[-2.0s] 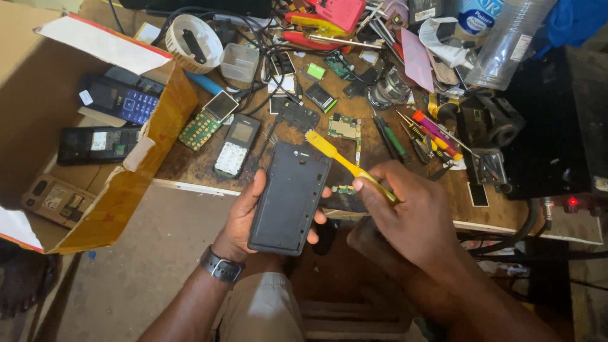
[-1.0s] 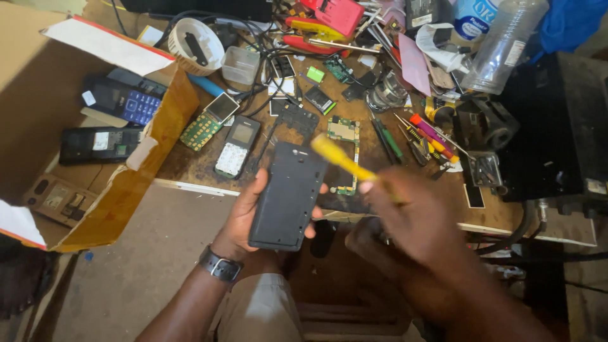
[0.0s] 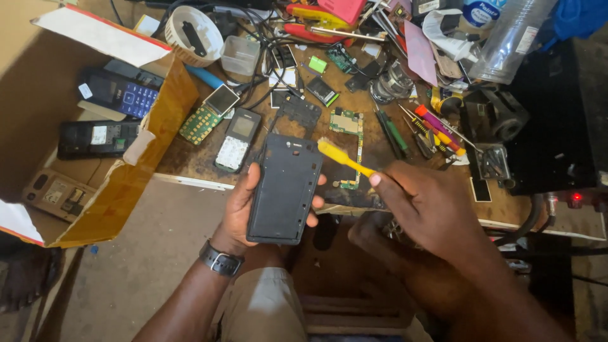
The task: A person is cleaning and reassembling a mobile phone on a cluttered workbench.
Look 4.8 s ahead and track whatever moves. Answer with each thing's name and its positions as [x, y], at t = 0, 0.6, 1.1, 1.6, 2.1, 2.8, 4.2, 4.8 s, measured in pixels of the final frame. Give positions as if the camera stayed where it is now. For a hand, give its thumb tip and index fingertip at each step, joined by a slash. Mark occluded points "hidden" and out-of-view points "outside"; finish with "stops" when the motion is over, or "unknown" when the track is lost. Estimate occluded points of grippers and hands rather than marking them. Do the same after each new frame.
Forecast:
yellow toothbrush: [355, 165] [358, 168] [351, 176] [355, 177] [340, 197] [322, 222] [299, 194] [422, 117]
black smartphone housing: [284, 189] [284, 190] [282, 190] [281, 192] [279, 186] [261, 178] [272, 177] [280, 181]
left hand: [255, 162]/[311, 161] [258, 167]/[312, 169] [257, 168]/[310, 174] [256, 170]/[309, 177] [252, 160]/[302, 164] [223, 157]/[286, 156] [237, 153]/[287, 138] [243, 157]/[303, 150]
right hand: [381, 174]/[388, 198] [375, 178]/[396, 205] [372, 184]/[394, 207] [375, 182]/[398, 211] [364, 201]/[390, 221] [346, 228]/[369, 235] [334, 202]/[345, 208] [452, 135]/[450, 143]

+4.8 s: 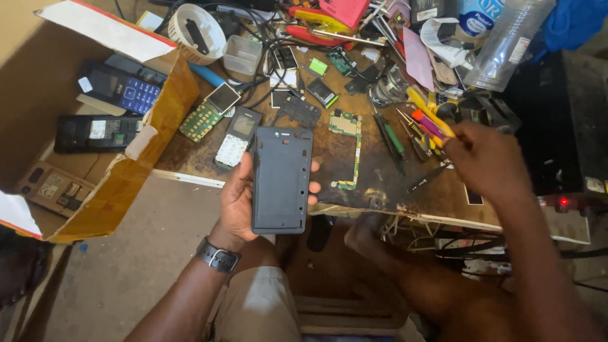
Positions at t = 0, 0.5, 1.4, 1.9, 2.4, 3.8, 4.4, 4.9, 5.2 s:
yellow toothbrush: [434, 118] [443, 125] [440, 148] stops
black smartphone housing: [281, 181] [281, 182] [284, 182] [283, 183] [288, 185] [218, 152] [294, 188] [328, 132] [316, 134]
thin metal tweezers: hidden hidden hidden [448, 123] [421, 134] [419, 142] stops
left hand: [245, 156]/[304, 151] [248, 157]/[303, 152] [251, 158]/[308, 158] [250, 158]/[308, 159] [256, 162]/[312, 160] [176, 126]/[246, 128] [273, 155]/[298, 166] [280, 190]/[276, 164] [277, 179]/[277, 164]
right hand: [449, 140]/[446, 147] [455, 143]/[456, 138] [454, 141]/[450, 130] [456, 139]/[461, 144] [438, 160]/[442, 161] [385, 145]/[387, 148] [322, 188]/[321, 198] [353, 136]/[349, 138] [338, 137]/[332, 145]

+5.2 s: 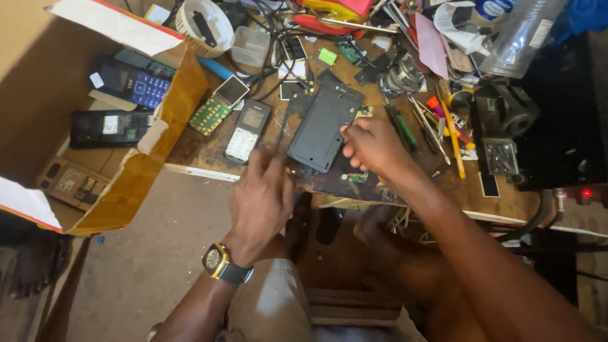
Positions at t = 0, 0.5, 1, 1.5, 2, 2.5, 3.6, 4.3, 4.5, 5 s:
black smartphone housing: [325, 126] [326, 134] [324, 137] [317, 134] [295, 134] [288, 135] stops
left hand: [286, 173]/[286, 157] [272, 149]/[273, 146] [294, 137]/[289, 135] [291, 128]/[285, 119] [265, 181]/[267, 184] [293, 193]/[292, 193] [219, 168]/[223, 161] [223, 161]/[218, 162] [224, 160]/[216, 161] [230, 158]/[242, 159]
right hand: [347, 129]/[342, 137] [348, 134]/[344, 145] [344, 136]/[343, 150] [341, 132]/[335, 143] [319, 134]/[315, 149] [323, 164]/[325, 159] [321, 165]/[320, 152] [321, 167]/[321, 155] [320, 167]/[321, 154] [371, 132]/[361, 116]

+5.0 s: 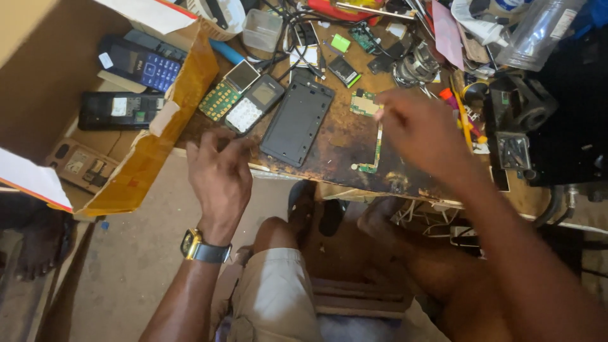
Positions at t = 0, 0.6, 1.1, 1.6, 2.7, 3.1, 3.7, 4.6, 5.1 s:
green L-shaped circuit board: [369, 112] [369, 112] [372, 120] [364, 133] [360, 143] [359, 144] [357, 143] [352, 139] [351, 138]
dark metal stand with screw tray: [520, 114] [520, 114] [520, 114] [520, 114] [519, 119] [516, 122] [529, 114] [378, 144] [377, 144]
left hand: [239, 144]/[251, 146] [246, 148]/[254, 147] [254, 148]/[260, 147] [351, 214]/[351, 193] [354, 208]/[355, 192] stops
right hand: [384, 121]/[374, 105] [384, 169]/[379, 159] [375, 188]/[373, 173] [368, 205]/[371, 187] [531, 113]/[554, 103] [512, 110]/[550, 107] [526, 110]/[579, 91] [391, 177]/[400, 141] [389, 180]/[394, 136]

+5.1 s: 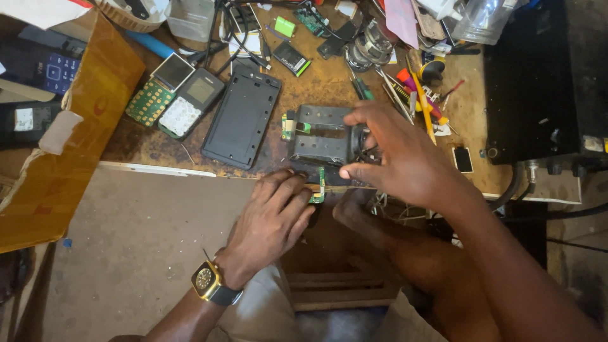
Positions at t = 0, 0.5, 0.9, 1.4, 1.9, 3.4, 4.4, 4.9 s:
green L-shaped circuit board: [304, 131] [296, 127] [293, 127] stops
right hand: [346, 175]/[348, 126] [315, 210]/[316, 159] [316, 206]/[307, 161] [312, 190]/[299, 157] [320, 185]/[304, 148] [321, 190]/[316, 159] [316, 194]/[313, 161] [311, 218]/[312, 188]

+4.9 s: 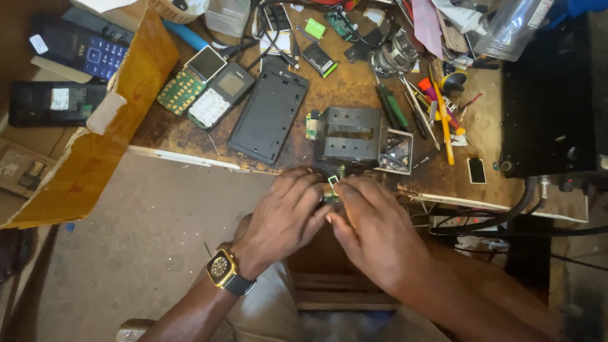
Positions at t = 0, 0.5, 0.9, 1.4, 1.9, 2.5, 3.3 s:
green L-shaped circuit board: [314, 126] [316, 126] [316, 126] [318, 127] [345, 185] [334, 136] [320, 124]
dark metal stand with screw tray: [361, 138] [361, 138] [361, 138] [357, 135] [360, 138] [398, 111] [353, 146]
left hand: [332, 208]/[325, 188] [304, 204]/[322, 187] [330, 228]/[327, 220] [333, 214]/[326, 214] [330, 213]/[326, 209] [329, 212]/[327, 202] [328, 209]/[324, 201]
right hand: [332, 217]/[334, 187] [343, 219]/[325, 198] [384, 162]/[407, 103] [375, 169]/[380, 107] [378, 171]/[384, 106] [409, 155]/[444, 76] [380, 179]/[374, 115]

